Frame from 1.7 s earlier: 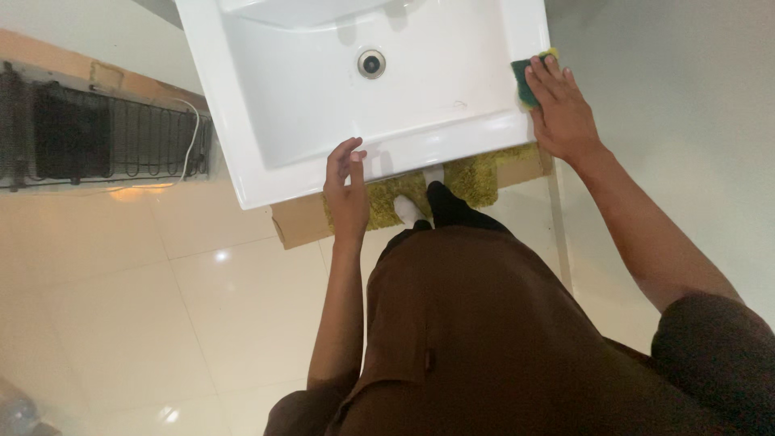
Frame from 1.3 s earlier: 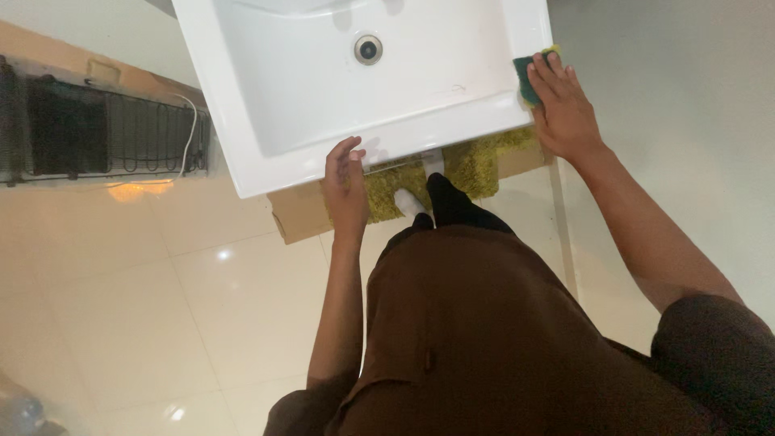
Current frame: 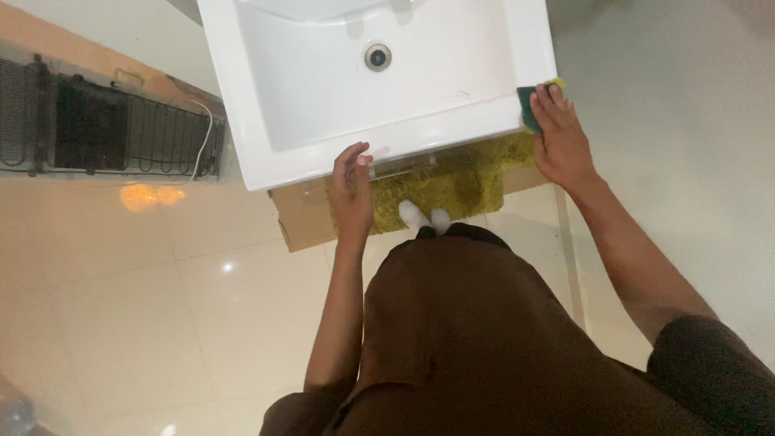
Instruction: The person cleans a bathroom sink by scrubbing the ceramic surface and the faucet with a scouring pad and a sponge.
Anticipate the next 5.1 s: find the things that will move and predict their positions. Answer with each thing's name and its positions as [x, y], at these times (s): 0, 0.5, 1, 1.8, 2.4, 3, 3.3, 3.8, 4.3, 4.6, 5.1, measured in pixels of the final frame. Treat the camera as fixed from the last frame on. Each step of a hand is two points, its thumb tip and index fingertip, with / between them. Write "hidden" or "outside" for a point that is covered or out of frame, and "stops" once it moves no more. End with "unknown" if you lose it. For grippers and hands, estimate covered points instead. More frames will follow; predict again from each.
green and yellow sponge: [538, 105] [523, 99] [508, 95] [510, 106] [484, 115] [446, 130] [423, 142] [396, 152] [367, 155] [358, 156] [339, 164]
left hand: [362, 159]/[363, 145] [366, 165]/[366, 152] [361, 156]/[360, 142] [345, 160]/[343, 144] [341, 165]/[339, 151] [330, 174]/[329, 159] [324, 177]/[319, 161] [311, 176]/[307, 161] [304, 173]/[301, 158] [300, 173]/[298, 157] [295, 176]/[294, 160]
right hand: [542, 133]/[535, 95] [521, 128]/[516, 89] [502, 121]/[501, 82] [503, 135]/[507, 93] [474, 142]/[477, 102] [440, 157]/[441, 118] [420, 170]/[418, 130] [398, 185]/[391, 142] [375, 192]/[363, 145] [366, 194]/[352, 146] [348, 204]/[335, 156]

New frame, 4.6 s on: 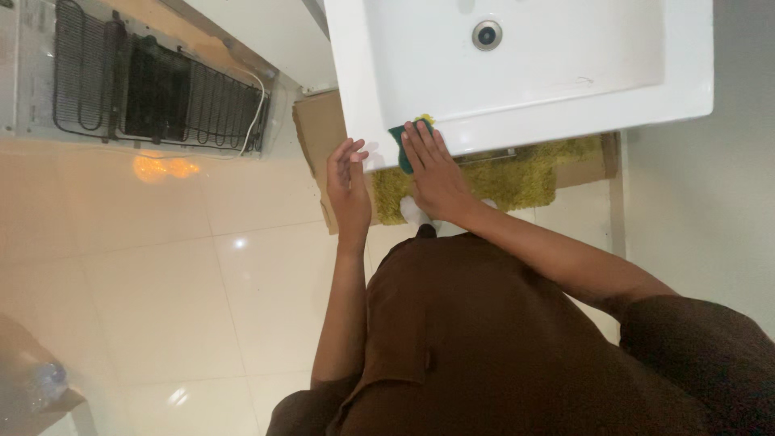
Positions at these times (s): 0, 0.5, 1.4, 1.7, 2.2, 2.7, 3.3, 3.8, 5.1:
green and yellow sponge: [411, 143] [391, 151] [371, 163] [366, 171] [364, 176] [362, 173] [353, 147] [333, 96] outside
left hand: [355, 157]/[353, 141] [349, 160]/[348, 144] [339, 170]/[336, 155] [333, 166]/[331, 150] [332, 158]/[332, 143] [328, 153]/[325, 138] [330, 143]/[325, 130] [329, 134]/[323, 119] [331, 116]/[327, 102]
right hand: [416, 183]/[407, 132] [396, 192]/[388, 142] [375, 200]/[362, 155] [376, 207]/[356, 167] [376, 215]/[357, 176] [378, 200]/[356, 181] [371, 169]/[343, 154] [353, 123]/[327, 103] [333, 12]/outside

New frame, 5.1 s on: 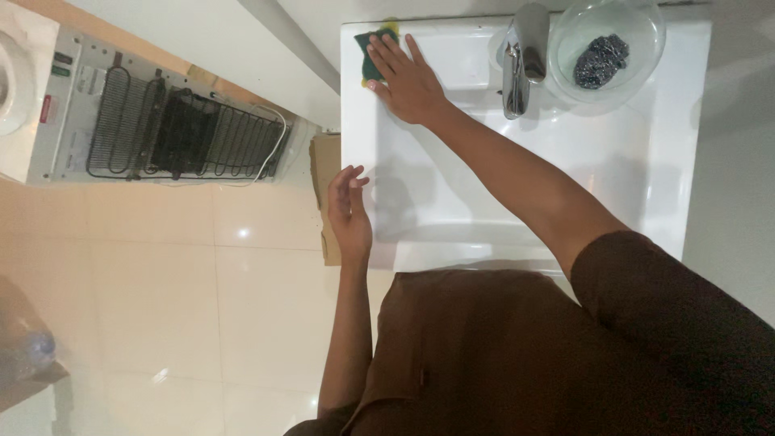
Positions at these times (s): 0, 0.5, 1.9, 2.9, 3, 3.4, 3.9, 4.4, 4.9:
green and yellow sponge: [378, 55] [399, 55] [463, 42] [383, 64] [399, 60] [469, 62] [485, 77] [505, 78] [517, 77]
left hand: [354, 183]/[352, 168] [354, 184]/[353, 168] [346, 203]/[346, 191] [343, 202]/[343, 189] [342, 202]/[342, 189] [353, 202]/[355, 189] [371, 200]/[371, 187] [389, 194]/[388, 181] [423, 184]/[425, 171]
right hand: [371, 84]/[372, 47] [390, 82]/[393, 47] [434, 65]/[460, 33] [368, 90]/[374, 57] [382, 87]/[393, 53] [438, 86]/[465, 52] [459, 103]/[488, 68] [476, 109]/[503, 72] [488, 106]/[516, 82]

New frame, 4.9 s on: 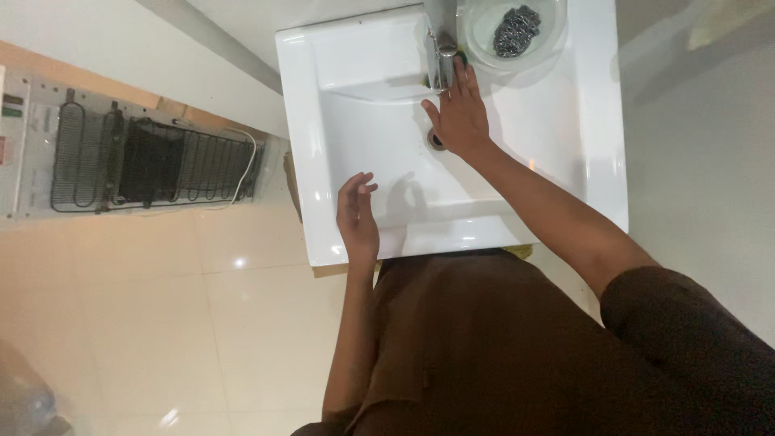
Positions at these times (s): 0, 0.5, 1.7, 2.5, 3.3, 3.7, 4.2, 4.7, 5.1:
green and yellow sponge: [447, 69] [456, 79] [490, 88] [579, 59] [578, 45] [580, 42] [573, 35] [559, 36] [531, 34]
clear bowl with steel scourer and soap pump: [513, 28] [513, 28] [513, 28] [513, 28] [532, 27] [531, 27] [517, 67] [496, 133] [462, 158]
left hand: [362, 186]/[364, 174] [344, 182]/[346, 168] [349, 182]/[351, 168] [410, 167]/[412, 154] [514, 51]/[470, 54] [511, 55]/[477, 57] [494, 100]/[465, 92] [469, 161]/[450, 146] [436, 183]/[414, 170]
right hand: [423, 101]/[448, 74] [469, 95]/[468, 80] [499, 102]/[488, 87] [586, 59]/[582, 44] [553, 81]/[566, 37] [555, 80]/[567, 35] [559, 78]/[566, 26] [538, 79]/[556, 20] [515, 79]/[529, 20]

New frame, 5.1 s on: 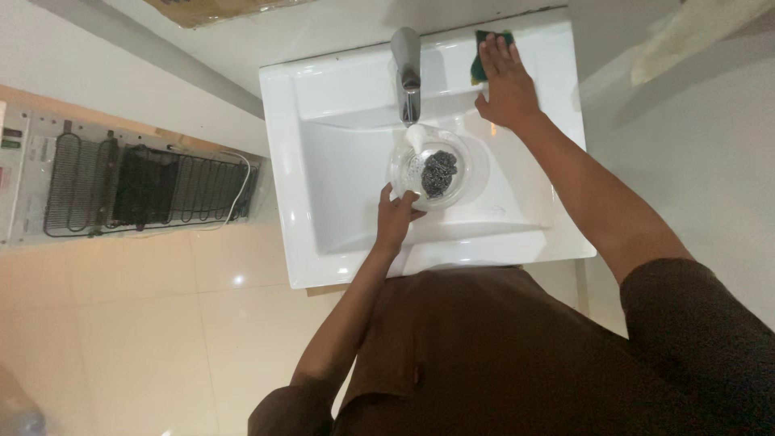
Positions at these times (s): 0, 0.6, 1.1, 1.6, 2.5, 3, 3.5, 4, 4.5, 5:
green and yellow sponge: [490, 56] [438, 79] [439, 81] [445, 77] [508, 42] [431, 48] [430, 41] [451, 45] [495, 63] [470, 73]
clear bowl with steel scourer and soap pump: [434, 170] [389, 171] [359, 152] [337, 95] [343, 61] [335, 60] [340, 66] stops
left hand: [411, 193]/[392, 183] [374, 201]/[366, 193] [349, 182]/[348, 179] [330, 128]/[337, 129] [338, 90]/[342, 91] [331, 96]/[336, 99] [331, 95]/[334, 101] [332, 105]/[327, 106] [312, 146]/[308, 140] [337, 167]/[335, 156]
right hand: [480, 96]/[486, 43] [431, 110]/[427, 73] [433, 111]/[427, 80] [444, 104]/[438, 70] [469, 88]/[508, 30] [420, 105]/[423, 39] [433, 77]/[419, 31] [442, 88]/[449, 34] [505, 94]/[493, 54] [475, 90]/[468, 63]

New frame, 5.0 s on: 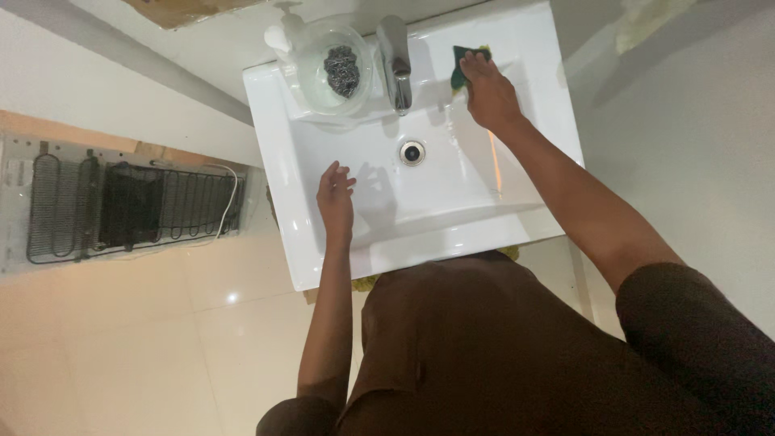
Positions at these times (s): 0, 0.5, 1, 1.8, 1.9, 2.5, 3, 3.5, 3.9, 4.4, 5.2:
green and yellow sponge: [469, 68] [439, 23] [387, 40] [399, 82] [401, 84] [388, 46] [389, 28] [422, 53] [411, 76] [394, 101] [386, 88]
left hand: [341, 172]/[337, 161] [358, 190]/[360, 183] [356, 193]/[360, 187] [358, 198]/[361, 192] [359, 199]/[361, 192] [345, 196]/[348, 189] [345, 196]/[348, 189] [346, 192]/[349, 185] [349, 192]/[351, 185] [352, 194]/[356, 187] [354, 193]/[360, 186]
right hand: [474, 85]/[465, 58] [442, 28]/[433, 8] [397, 56]/[381, 35] [410, 105]/[390, 74] [411, 108]/[391, 78] [393, 59]/[380, 36] [396, 24]/[396, 33] [429, 29]/[408, 45] [414, 69]/[415, 59] [402, 106]/[397, 87] [391, 98]/[386, 85]

